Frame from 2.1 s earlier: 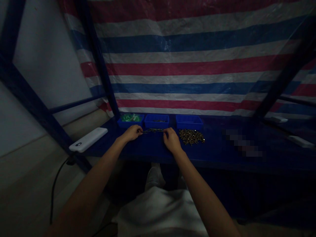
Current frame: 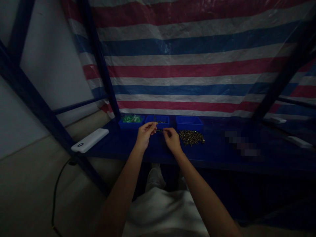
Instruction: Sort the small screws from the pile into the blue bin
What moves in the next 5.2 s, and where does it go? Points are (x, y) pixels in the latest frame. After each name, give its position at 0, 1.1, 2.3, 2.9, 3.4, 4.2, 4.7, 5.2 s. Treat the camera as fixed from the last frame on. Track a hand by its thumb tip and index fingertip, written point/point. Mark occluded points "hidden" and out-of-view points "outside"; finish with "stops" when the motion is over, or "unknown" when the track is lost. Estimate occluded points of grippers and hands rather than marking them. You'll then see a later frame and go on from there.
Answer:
thin metal screw: (156, 121) (149, 123) hidden hidden hidden hidden hidden hidden
thin metal screw: hidden hidden hidden hidden (146, 132) (155, 135) (159, 133) (158, 128)
left hand: (157, 125)/(157, 125) (150, 125)/(150, 128) (145, 131)/(145, 131) (146, 134)/(146, 134) (144, 133)/(145, 133) (153, 136)/(155, 138) (157, 136)/(160, 135) (158, 133)/(159, 133)
right hand: (165, 131)/(163, 131) (165, 133)/(162, 132) (164, 134)/(161, 133) (164, 134)/(161, 133) (164, 134)/(161, 133) (157, 137)/(154, 137) (161, 133)/(159, 133) (164, 131)/(162, 129)

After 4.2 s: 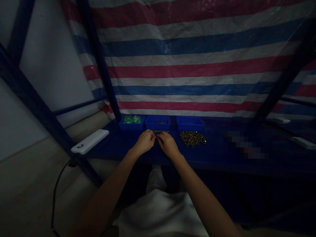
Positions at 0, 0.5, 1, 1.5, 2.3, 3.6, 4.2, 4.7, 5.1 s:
thin metal screw: (156, 136) (159, 134) (159, 129) (155, 119) (148, 120) hidden hidden hidden hidden
thin metal screw: hidden hidden hidden hidden hidden (150, 133) (158, 134) (159, 135) (161, 132)
left hand: (154, 137)/(155, 139) (158, 137)/(160, 136) (159, 134)/(159, 134) (157, 123)/(158, 123) (149, 123)/(149, 124) (148, 135)/(150, 136) (157, 138)/(158, 140) (158, 136)/(156, 135) (161, 135)/(161, 137)
right hand: (158, 138)/(155, 138) (161, 134)/(160, 134) (164, 132)/(163, 130) (167, 133)/(165, 131) (167, 134)/(164, 132) (166, 134)/(162, 132) (161, 135)/(158, 133) (159, 139)/(157, 140) (162, 133)/(161, 134)

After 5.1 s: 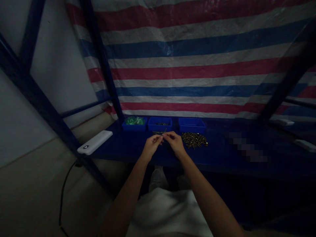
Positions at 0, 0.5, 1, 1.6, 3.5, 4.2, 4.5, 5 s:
thin metal screw: (163, 134) (165, 133) (161, 128) (156, 123) hidden hidden hidden hidden
thin metal screw: hidden hidden hidden hidden hidden (166, 138) (168, 138) (162, 127)
left hand: (163, 137)/(163, 139) (164, 136)/(163, 138) (161, 130)/(160, 133) (156, 127)/(157, 128) (156, 137)/(156, 137) (166, 143)/(166, 145) (167, 142)/(167, 142) (162, 131)/(162, 131)
right hand: (164, 135)/(163, 136) (165, 135)/(164, 135) (167, 136)/(165, 137) (167, 136)/(165, 137) (166, 137)/(164, 136) (168, 134)/(166, 135) (169, 133)/(168, 135) (171, 133)/(172, 127)

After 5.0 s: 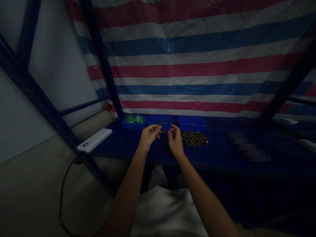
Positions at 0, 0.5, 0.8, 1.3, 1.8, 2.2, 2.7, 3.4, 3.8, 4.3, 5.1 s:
thin metal screw: (161, 125) (164, 129) (153, 119) (155, 120) hidden hidden hidden hidden hidden hidden hidden
thin metal screw: hidden hidden hidden hidden hidden hidden (156, 138) (161, 136) (163, 134) (156, 120) (147, 128)
left hand: (162, 129)/(161, 130) (161, 131)/(161, 130) (154, 123)/(153, 122) (155, 117)/(155, 120) (153, 133)/(155, 132) (152, 133)/(153, 134) (155, 139)/(155, 141) (162, 140)/(163, 140) (164, 139)/(164, 139) (156, 126)/(157, 125) (147, 130)/(151, 132)
right hand: (170, 132)/(171, 126) (170, 133)/(170, 128) (169, 133)/(168, 128) (168, 134)/(166, 129) (167, 134)/(166, 130) (167, 134)/(166, 130) (159, 142)/(155, 140) (162, 136)/(161, 135) (164, 135)/(162, 133) (168, 134)/(166, 132) (168, 135)/(165, 132)

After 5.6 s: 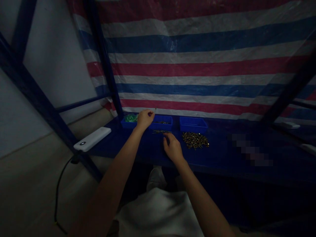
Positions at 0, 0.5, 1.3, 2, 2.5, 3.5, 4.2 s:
thin metal screw: hidden hidden (152, 132) (160, 139) (163, 137) (161, 125) (157, 116)
left hand: (154, 114)/(154, 115) (154, 128)/(154, 128) (150, 134)/(152, 135) (159, 141)/(158, 142) (161, 139)/(161, 140) (159, 127)/(159, 129) (157, 118)/(158, 119)

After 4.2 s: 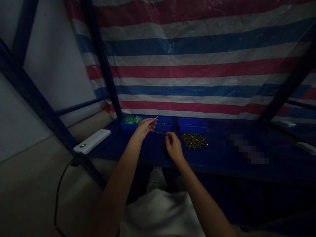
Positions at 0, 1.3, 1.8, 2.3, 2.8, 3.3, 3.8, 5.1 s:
thin metal screw: hidden hidden hidden (161, 133) (156, 123) (160, 125) (159, 127) hidden
left hand: (156, 119)/(157, 121) (156, 135)/(158, 133) (157, 136)/(158, 137) (159, 136)/(160, 136) (154, 124)/(155, 124) (157, 127)/(157, 127) (155, 128)/(156, 128) (153, 129)/(153, 126)
right hand: (167, 138)/(165, 135) (164, 136)/(163, 134) (164, 137)/(162, 136) (166, 135)/(163, 135) (168, 130)/(166, 127) (167, 133)/(165, 129) (167, 134)/(164, 131) (165, 135)/(162, 132)

